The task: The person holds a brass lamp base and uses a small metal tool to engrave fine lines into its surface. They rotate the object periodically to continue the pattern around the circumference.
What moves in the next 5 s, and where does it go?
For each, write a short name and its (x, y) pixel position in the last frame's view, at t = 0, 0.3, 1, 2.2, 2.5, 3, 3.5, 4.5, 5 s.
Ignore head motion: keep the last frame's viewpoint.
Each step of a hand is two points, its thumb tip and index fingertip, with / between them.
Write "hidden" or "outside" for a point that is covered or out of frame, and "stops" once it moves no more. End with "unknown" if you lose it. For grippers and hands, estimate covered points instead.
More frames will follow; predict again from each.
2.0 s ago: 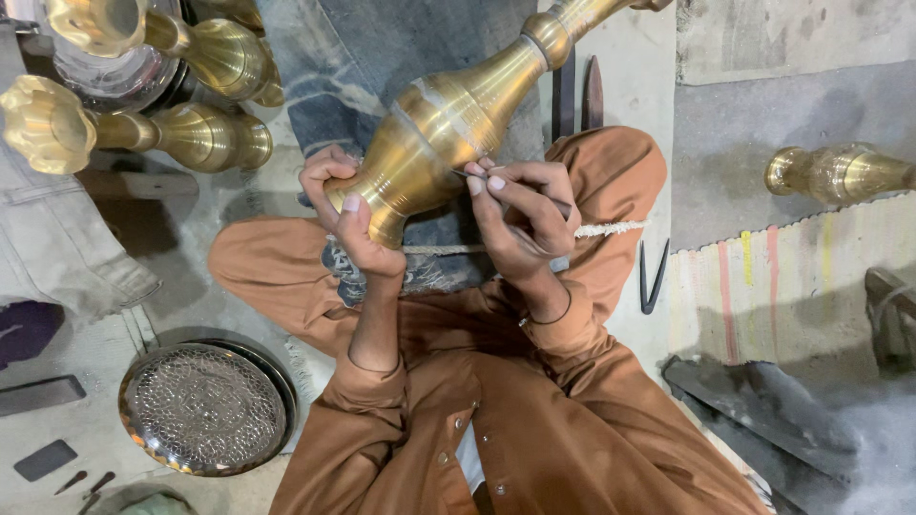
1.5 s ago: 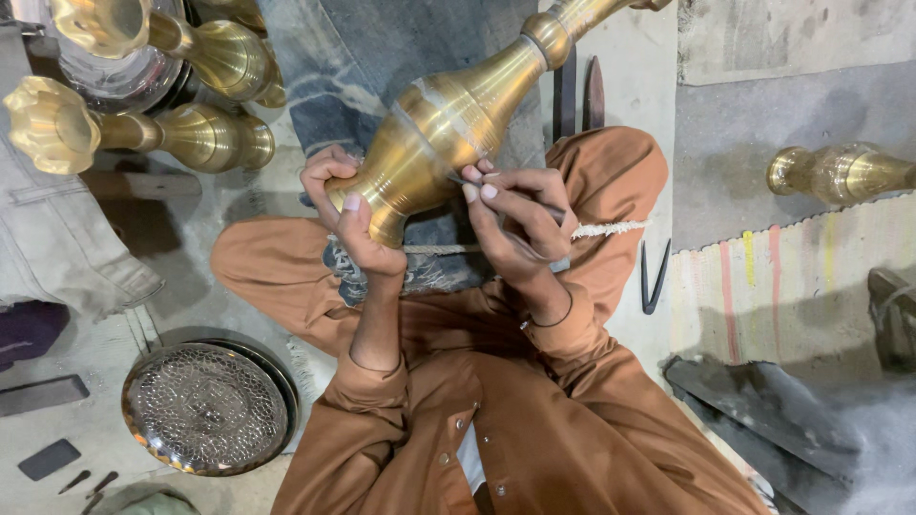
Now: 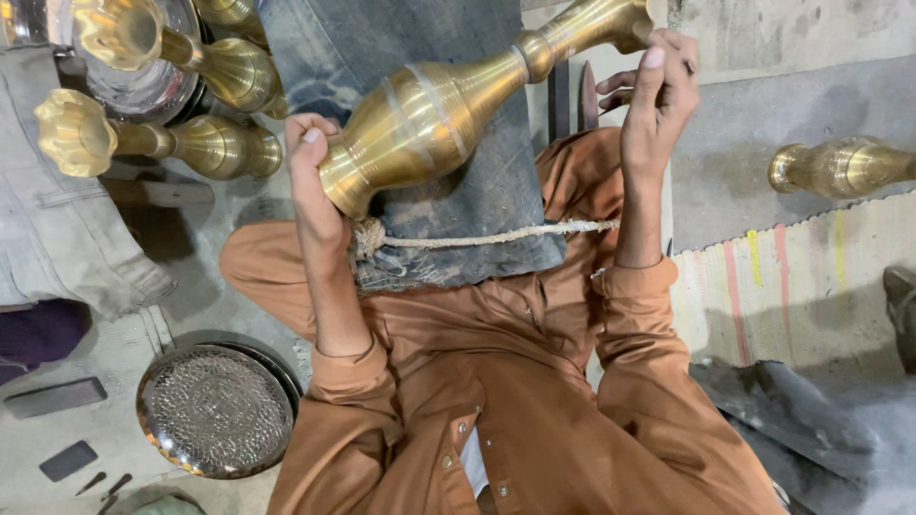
brass lamp base with fluted top: (444, 109) (444, 104) (448, 141) (446, 171) (444, 174) stops
small metal engraving tool: (644, 80) (639, 80) (682, 100) (509, 119) (499, 119) (488, 112) (488, 112) (491, 115) (496, 120)
left hand: (309, 136)/(326, 131) (290, 126)/(324, 122) (319, 169)/(309, 105) (326, 207)/(334, 152) (326, 209)/(332, 155) (325, 211)/(332, 155) (322, 212)/(330, 156) (317, 212)/(327, 161) (315, 212)/(324, 161)
right hand: (657, 56)/(633, 33) (647, 34)/(622, 58) (655, 60)/(670, 99) (489, 157)/(481, 126) (479, 158)/(475, 146) (469, 156)/(466, 141) (466, 159)/(466, 146) (466, 157)/(466, 145) (471, 160)/(472, 151)

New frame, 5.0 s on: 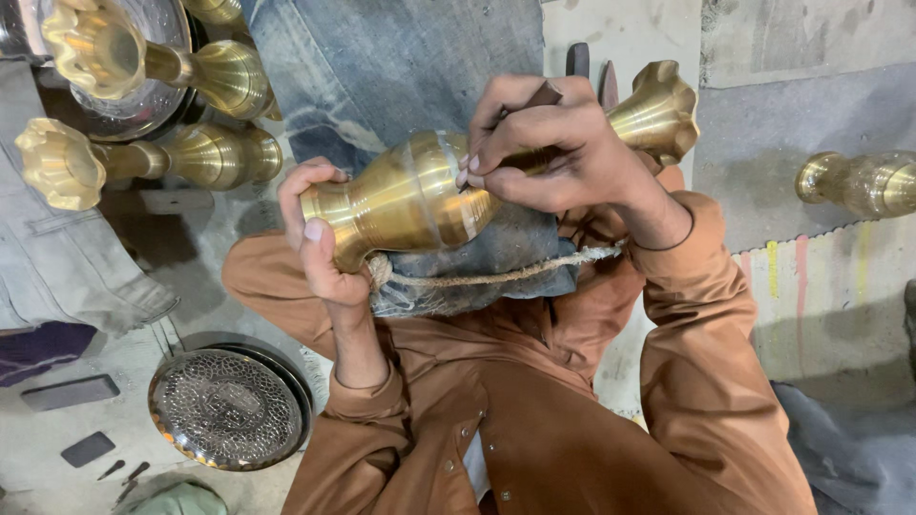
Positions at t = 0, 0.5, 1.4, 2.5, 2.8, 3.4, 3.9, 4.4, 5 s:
brass lamp base with fluted top: (447, 183) (446, 182) (449, 168) (442, 162) (438, 154) stops
small metal engraving tool: (510, 136) (512, 136) (524, 146) (525, 140) (529, 168) (525, 167) (525, 169) (525, 175) (526, 186)
left hand: (318, 227)/(326, 169) (317, 222)/(324, 170) (334, 241)/(337, 196) (338, 249)/(336, 205) stops
right hand: (482, 177)/(483, 169) (492, 178)/(491, 170) (479, 168)/(490, 157) (483, 162)/(493, 154) (492, 173)/(508, 164) (482, 169)/(498, 160) (481, 167)/(498, 164) (486, 174)/(500, 171) (489, 179)/(502, 183)

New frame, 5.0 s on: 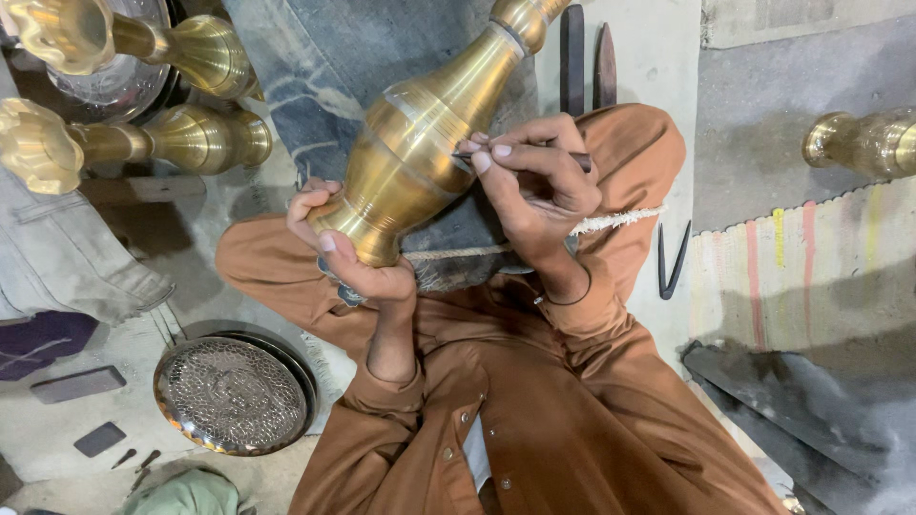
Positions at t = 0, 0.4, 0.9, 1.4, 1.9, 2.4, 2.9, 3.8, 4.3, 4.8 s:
small metal engraving tool: (521, 157) (521, 160) (519, 177) (521, 181) (517, 185) (506, 198) (507, 201) (517, 171) (549, 92) (482, 63)
left hand: (332, 234)/(326, 188) (333, 232)/(325, 191) (333, 231)/(325, 187) (333, 227)/(326, 186) (335, 226)/(328, 185) (335, 225)/(330, 183) (335, 221)/(329, 180) (322, 204)/(321, 159) (319, 182)/(317, 123) (325, 187)/(326, 127)
right hand: (483, 151)/(496, 155) (482, 156)/(497, 156) (478, 170)/(496, 170) (476, 168)/(497, 168) (473, 173)/(494, 174) (466, 185)/(484, 190) (461, 190)/(478, 193) (474, 179)/(486, 173) (506, 124)/(507, 88) (470, 121)/(457, 107)

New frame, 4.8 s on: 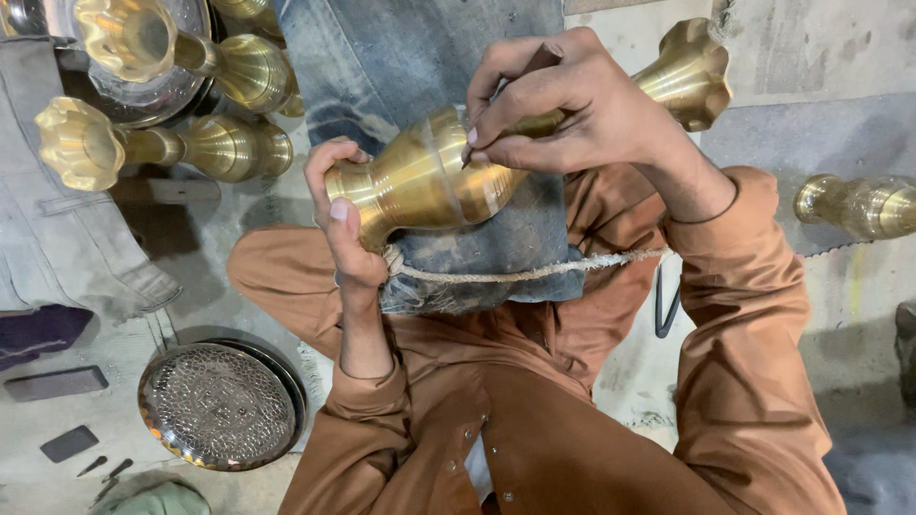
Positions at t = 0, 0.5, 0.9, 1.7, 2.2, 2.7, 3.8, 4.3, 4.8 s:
small metal engraving tool: (510, 103) (503, 99) (503, 100) (508, 103) (506, 101) (512, 103) (546, 144) (546, 141) (541, 170)
left hand: (344, 204)/(349, 147) (344, 207)/(350, 149) (342, 206)/(348, 148) (338, 209)/(345, 151) (333, 206)/(342, 150) (332, 203)/(342, 150) (333, 206)/(344, 154) (336, 206)/(344, 161) (355, 231)/(349, 191)
right hand: (492, 154)/(482, 141) (480, 156)/(474, 141) (480, 156)/(478, 144) (491, 160)/(490, 150) (487, 156)/(479, 145) (498, 153)/(497, 147) (505, 164)/(510, 152) (506, 158)/(512, 154) (503, 173)/(523, 165)

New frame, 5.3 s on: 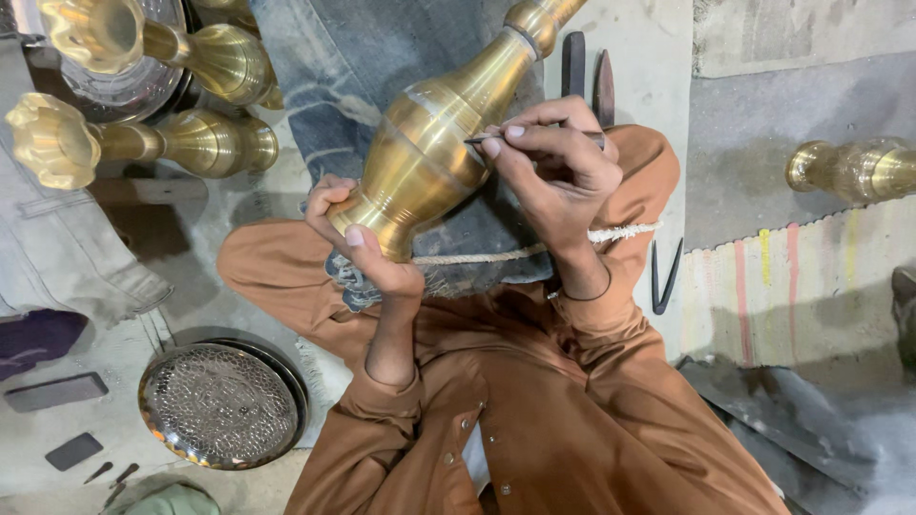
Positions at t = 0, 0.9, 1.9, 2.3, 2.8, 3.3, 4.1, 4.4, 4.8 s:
brass lamp base with fluted top: (445, 124) (442, 125) (441, 126) (443, 122) (441, 120) (441, 119) (440, 115) (437, 107) (438, 95)
small metal engraving tool: (532, 139) (530, 153) (529, 167) (526, 174) (523, 181) (513, 198) (514, 185) (641, 116) (631, 48)
left hand: (357, 228)/(343, 186) (353, 225)/(342, 185) (352, 228)/(338, 185) (352, 226)/(338, 184) (353, 226)/(339, 184) (355, 223)/(339, 182) (351, 217)/(336, 177) (336, 198)/(329, 161) (301, 151)/(319, 127)
right hand: (492, 142)/(509, 135) (493, 148)/(509, 150) (491, 160)/(506, 163) (484, 165)/(502, 167) (480, 171)/(502, 173) (472, 184)/(487, 189) (469, 183)/(485, 185) (603, 108)/(623, 88) (642, 4)/(612, 4)

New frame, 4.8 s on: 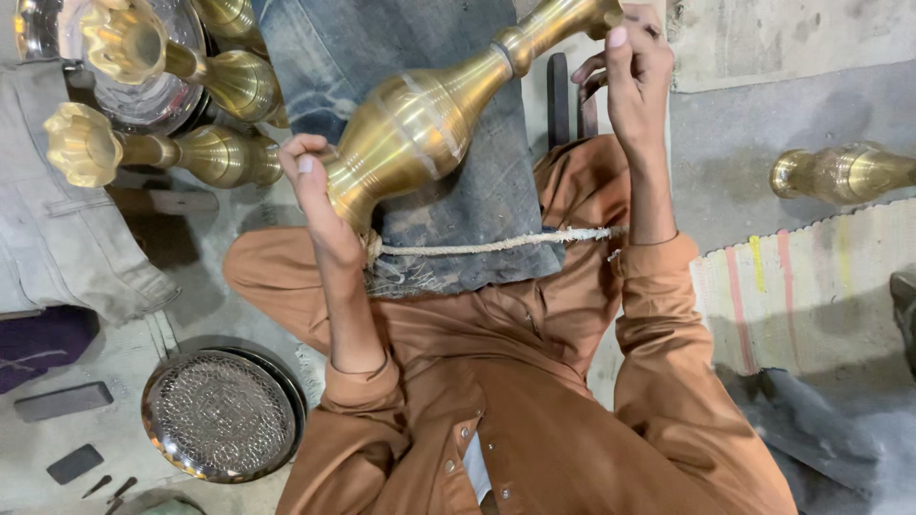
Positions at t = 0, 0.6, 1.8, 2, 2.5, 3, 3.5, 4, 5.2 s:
brass lamp base with fluted top: (434, 113) (441, 145) (449, 149) (447, 151) (442, 152) (439, 149) (442, 156) (440, 168) (442, 175)
small metal engraving tool: (613, 69) (641, 78) (659, 85) (658, 85) (669, 68) (668, 80) (640, 115) (510, 123) (484, 109)
left hand: (306, 164)/(324, 143) (317, 190)/(332, 156) (334, 206)/(343, 164) (330, 206)/(342, 162) (281, 185)/(334, 160) (308, 193)/(301, 127) (315, 203)/(301, 132) (315, 217)/(297, 141) (313, 226)/(312, 164)
right hand: (620, 29)/(593, 31) (632, 44)/(614, 82) (656, 41)/(629, 74) (654, 42)/(626, 82) (644, 42)/(625, 83) (631, 51)/(634, 106) (596, 144)/(635, 74) (484, 157)/(476, 123) (459, 157)/(464, 145)

